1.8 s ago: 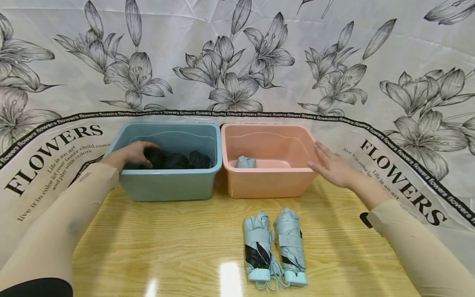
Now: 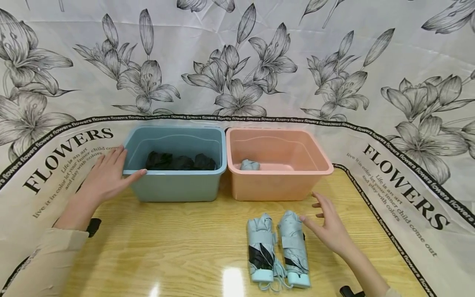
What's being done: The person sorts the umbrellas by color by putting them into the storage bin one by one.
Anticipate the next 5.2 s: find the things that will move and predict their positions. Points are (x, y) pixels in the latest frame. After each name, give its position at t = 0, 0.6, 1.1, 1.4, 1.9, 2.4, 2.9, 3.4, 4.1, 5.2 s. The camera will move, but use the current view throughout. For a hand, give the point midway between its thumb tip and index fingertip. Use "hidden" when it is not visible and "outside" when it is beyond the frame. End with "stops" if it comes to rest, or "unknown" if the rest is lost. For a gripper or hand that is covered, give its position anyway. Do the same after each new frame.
light blue folded umbrella: (294, 249) (294, 249) (294, 248) (294, 246) (297, 225) (313, 176) (315, 124) (285, 138) (271, 155) (263, 163)
right hand: (313, 202) (296, 223) (295, 226) (298, 223) (305, 204) (327, 161) (328, 111) (295, 124) (277, 148) (269, 161)

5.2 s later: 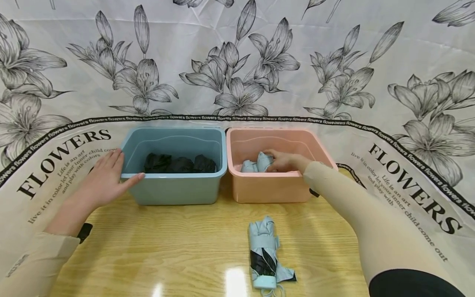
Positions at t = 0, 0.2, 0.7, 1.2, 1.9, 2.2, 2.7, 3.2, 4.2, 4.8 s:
light blue folded umbrella with loose flap: (263, 252) (263, 252) (263, 252) (263, 252) (263, 252) (263, 252) (262, 253) (261, 252) (265, 243) (276, 218)
right hand: (271, 161) (270, 160) (275, 148) (296, 151) (295, 200) (279, 219) (268, 231) (262, 232) (267, 223) (285, 199)

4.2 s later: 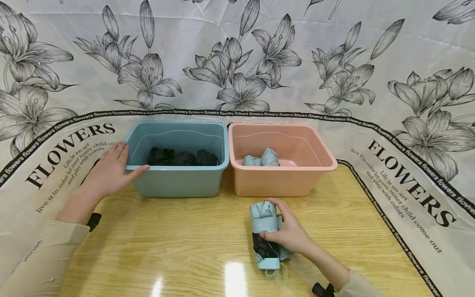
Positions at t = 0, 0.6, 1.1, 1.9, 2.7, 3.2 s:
light blue folded umbrella with loose flap: (266, 234) (277, 210) (302, 177) (313, 131) (291, 149) (287, 158)
right hand: (268, 216) (285, 192) (312, 161) (323, 114) (293, 140) (291, 154)

